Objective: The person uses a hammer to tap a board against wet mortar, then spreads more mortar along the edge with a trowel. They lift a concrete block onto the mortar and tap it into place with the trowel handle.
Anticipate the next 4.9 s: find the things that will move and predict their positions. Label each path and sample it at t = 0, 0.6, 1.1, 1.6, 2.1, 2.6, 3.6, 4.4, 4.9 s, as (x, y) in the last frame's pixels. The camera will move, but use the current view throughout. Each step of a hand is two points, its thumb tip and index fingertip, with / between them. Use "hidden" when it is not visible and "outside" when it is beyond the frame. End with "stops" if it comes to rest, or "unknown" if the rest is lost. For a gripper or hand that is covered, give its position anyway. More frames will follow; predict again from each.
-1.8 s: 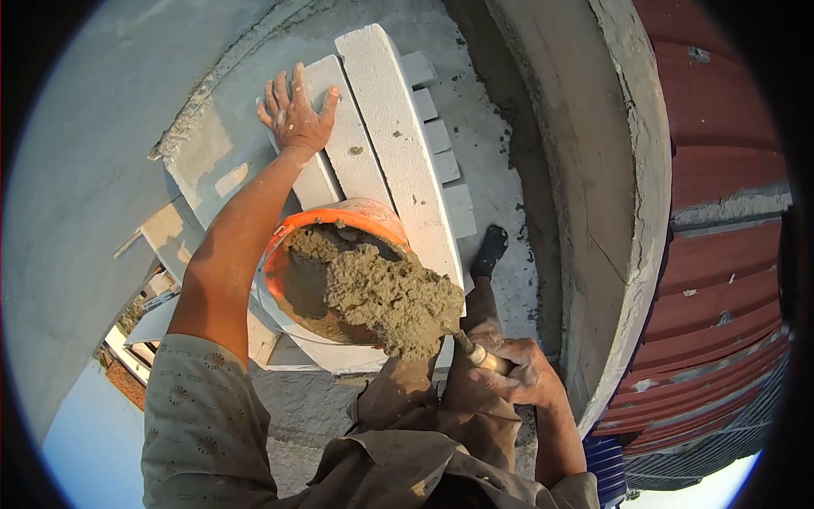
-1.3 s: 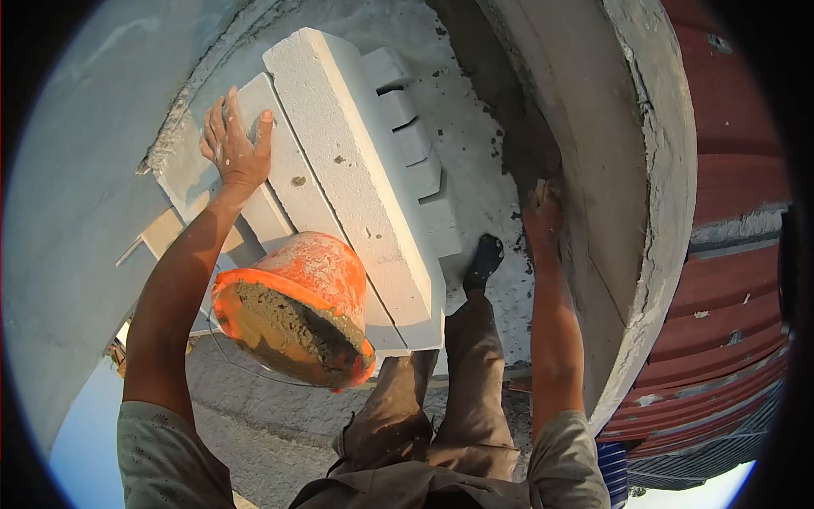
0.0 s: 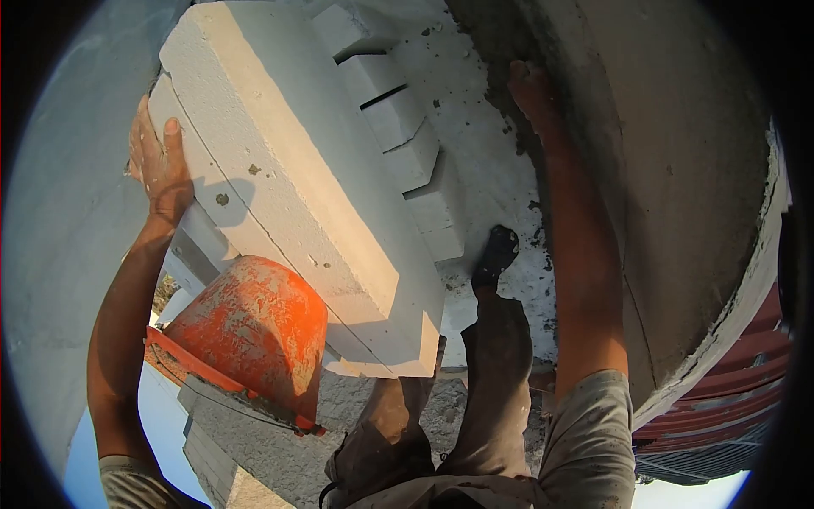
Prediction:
wooden-handled trowel: (515, 57) (548, 145) (543, 123) (565, 274) (255, 488) (300, 478) (561, 209) (560, 221) (553, 256)
bright orange mortar bucket: (244, 341) (244, 341) (244, 341) (244, 341) (254, 342) (258, 361) (249, 338) (230, 302) (231, 322)
left hand: (172, 122)/(147, 98) (180, 123)/(144, 101) (180, 122)/(144, 100) (126, 157)/(134, 111) (164, 377)/(188, 350) (177, 400)/(189, 375) (188, 378)/(194, 348) (169, 350)/(169, 318) (177, 367)/(175, 331)
right hand: (514, 67)/(524, 71) (554, 178)/(553, 177) (544, 136)/(550, 142) (576, 271)/(559, 272) outside (341, 508)/(353, 493) (559, 241)/(564, 229) (563, 235)/(562, 233) (551, 281)/(551, 272)

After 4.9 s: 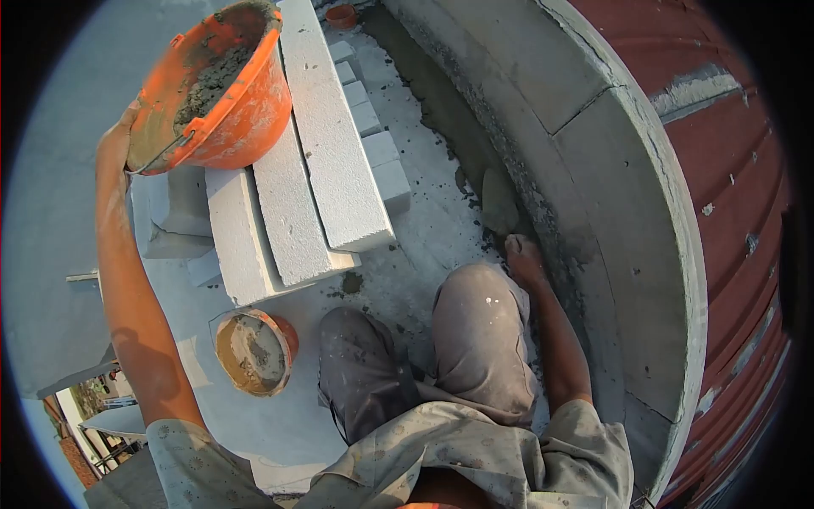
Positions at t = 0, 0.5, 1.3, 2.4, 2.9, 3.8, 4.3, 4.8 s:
wooden-handled trowel: (501, 211) (470, 144) (566, 221) (552, 232) (547, 287) (546, 301) (568, 258) (290, 126)
bright orange mortar bucket: (214, 92) (213, 96) (205, 100) (211, 106) (211, 109) (204, 112) (199, 113) (218, 99)
left hand: (136, 101)/(144, 116) (134, 103)/(142, 117) (115, 126)/(131, 127) (128, 142)/(136, 152) (126, 143)/(137, 152) (123, 141)/(134, 145) (111, 153)/(131, 157) (114, 112)/(128, 123)
right hand: (510, 239)/(508, 241) (473, 154)/(473, 165) (588, 297)/(593, 268) (584, 270)/(575, 262) (553, 314)/(554, 309) (551, 317)/(547, 318) (587, 329)/(590, 309) (335, 106)/(376, 127)

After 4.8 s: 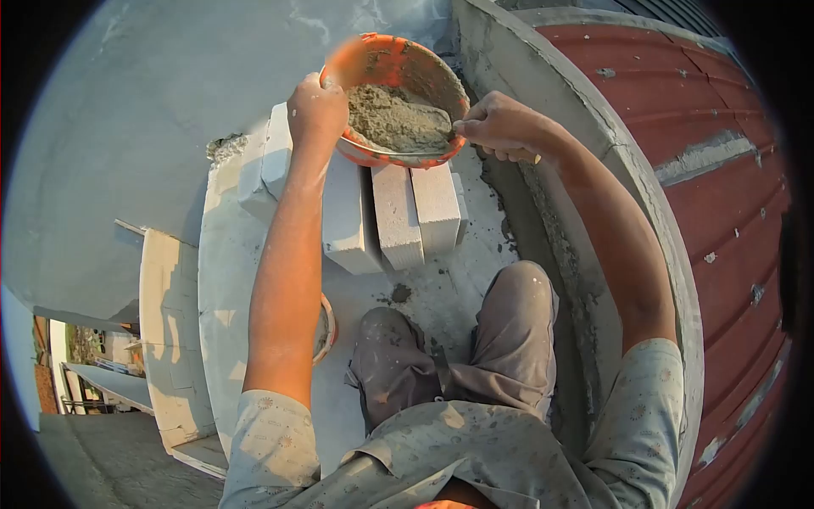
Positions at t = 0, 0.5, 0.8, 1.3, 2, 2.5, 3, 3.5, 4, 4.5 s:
wooden-handled trowel: (432, 130) (578, 248) (588, 361) (563, 334) (569, 434) (563, 470) (594, 243) (432, 121) (567, 223) (606, 451)
bright orange mortar bucket: (394, 102) (364, 119) (360, 119) (354, 120) (351, 117) (370, 116) (390, 110) (384, 102) (367, 120) (355, 121)
left hand: (331, 74)/(326, 87) (279, 105)/(281, 115) (280, 105)/(281, 115) (275, 105)/(279, 112) (272, 101)/(275, 109) (286, 109)/(290, 120) (309, 95)/(312, 111) (322, 75)/(319, 91) (290, 110)/(297, 125) (275, 104)/(278, 112)
right hand: (460, 126)/(474, 144) (605, 265)/(599, 275) (589, 385)/(595, 377) (563, 346)/(559, 350) (567, 453)/(567, 452) (550, 476)/(562, 473) (597, 302)/(607, 281) (456, 120)/(470, 136) (602, 245)/(590, 239) (606, 471)/(610, 469)

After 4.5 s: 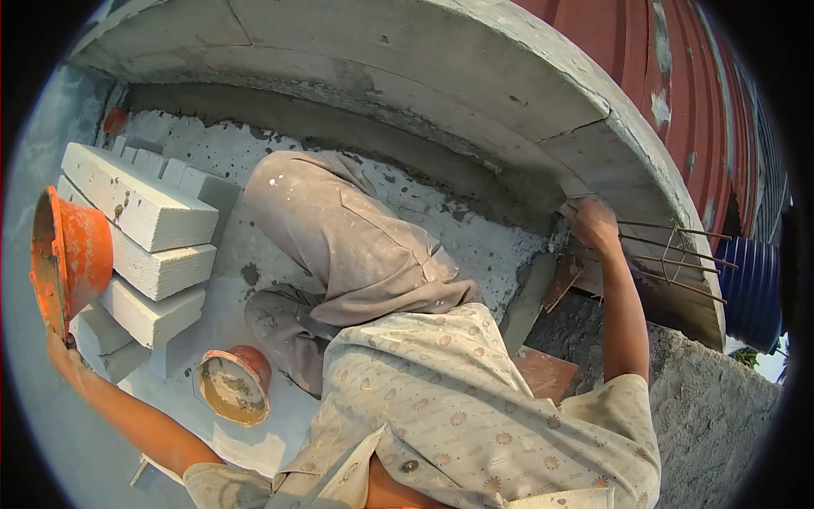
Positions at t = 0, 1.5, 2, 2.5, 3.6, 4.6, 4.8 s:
wooden-handled trowel: (549, 197) (455, 201) (496, 224) (356, 137) (123, 223) (215, 427) (228, 409)
left hand: (46, 321)/(53, 319) (46, 322)/(53, 320) (47, 323)/(53, 321) (47, 327)/(56, 326) (62, 389)/(67, 359) (251, 428)/(256, 414) (251, 431)/(258, 417)
right hand: (571, 214)/(574, 208) (458, 224)/(454, 236) (493, 245)/(486, 254) (379, 168)/(380, 161) (164, 249)/(156, 211) (213, 432)/(211, 426) (227, 413)/(228, 408)

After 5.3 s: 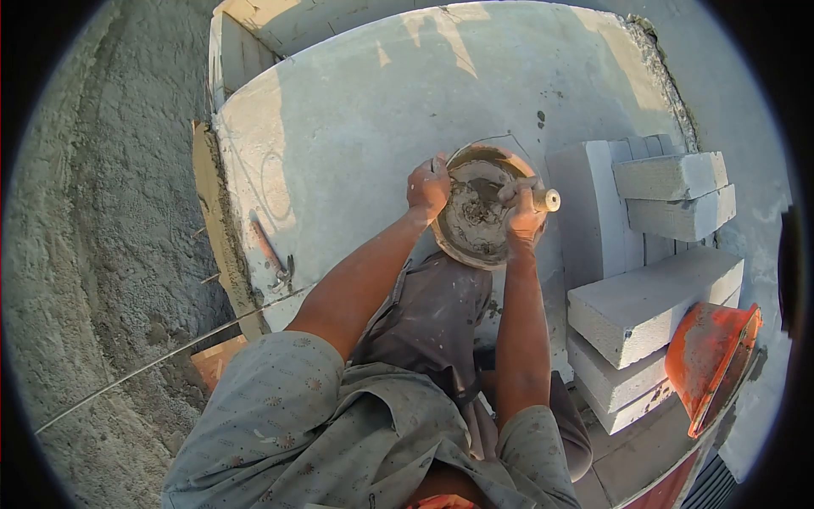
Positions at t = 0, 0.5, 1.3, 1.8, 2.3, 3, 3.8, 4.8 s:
wooden-handled trowel: (506, 196) (505, 195) (528, 176) (518, 176) (487, 187) (528, 189) (517, 188) (494, 154)
cement-crusted pale orange bucket: (487, 206) (484, 207) (484, 207) (485, 205) (487, 206) (486, 207) (465, 205) (462, 200)
left hand: (442, 156)/(439, 169) (442, 153)/(440, 168) (442, 154)/(440, 167) (441, 156)/(440, 171) (442, 154)/(442, 169) (439, 157)/(440, 172) (462, 120)/(445, 145) (407, 150)/(412, 161)
right hand: (518, 184)/(518, 191) (515, 185)/(513, 194) (535, 160)/(534, 168) (517, 164)/(518, 169) (477, 177)/(483, 181) (542, 178)/(540, 184) (523, 186)/(527, 193) (503, 150)/(507, 157)

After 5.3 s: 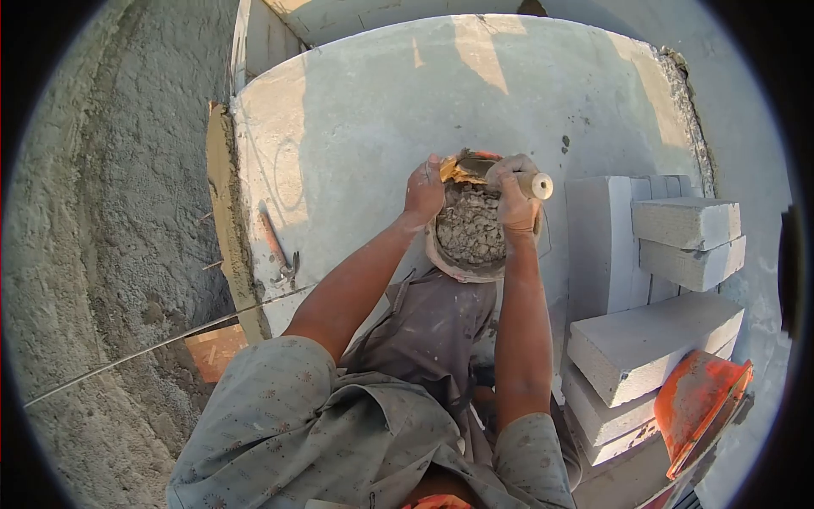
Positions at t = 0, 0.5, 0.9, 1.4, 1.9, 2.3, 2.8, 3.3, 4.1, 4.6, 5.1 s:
wooden-handled trowel: (496, 177) (506, 207) (496, 222) (534, 217) (507, 211) (519, 217) (543, 245) (510, 270) (516, 221) (509, 212) (534, 218)
left hand: (436, 158)/(442, 169) (440, 152)/(446, 165) (440, 152)/(446, 165) (437, 160)/(441, 174) (440, 154)/(441, 165) (443, 147)/(445, 156) (440, 155)/(443, 167) (447, 175)/(447, 166) (456, 165)/(453, 157) stops
right hand: (502, 174)/(501, 182) (511, 198)/(512, 204) (501, 210)/(502, 216) (532, 218)/(535, 226) (516, 197)/(515, 206) (524, 203)/(525, 214) (553, 216)/(554, 225) (518, 262)/(515, 273) (521, 200)/(524, 209) (516, 201)/(519, 210) (543, 187)/(543, 199)

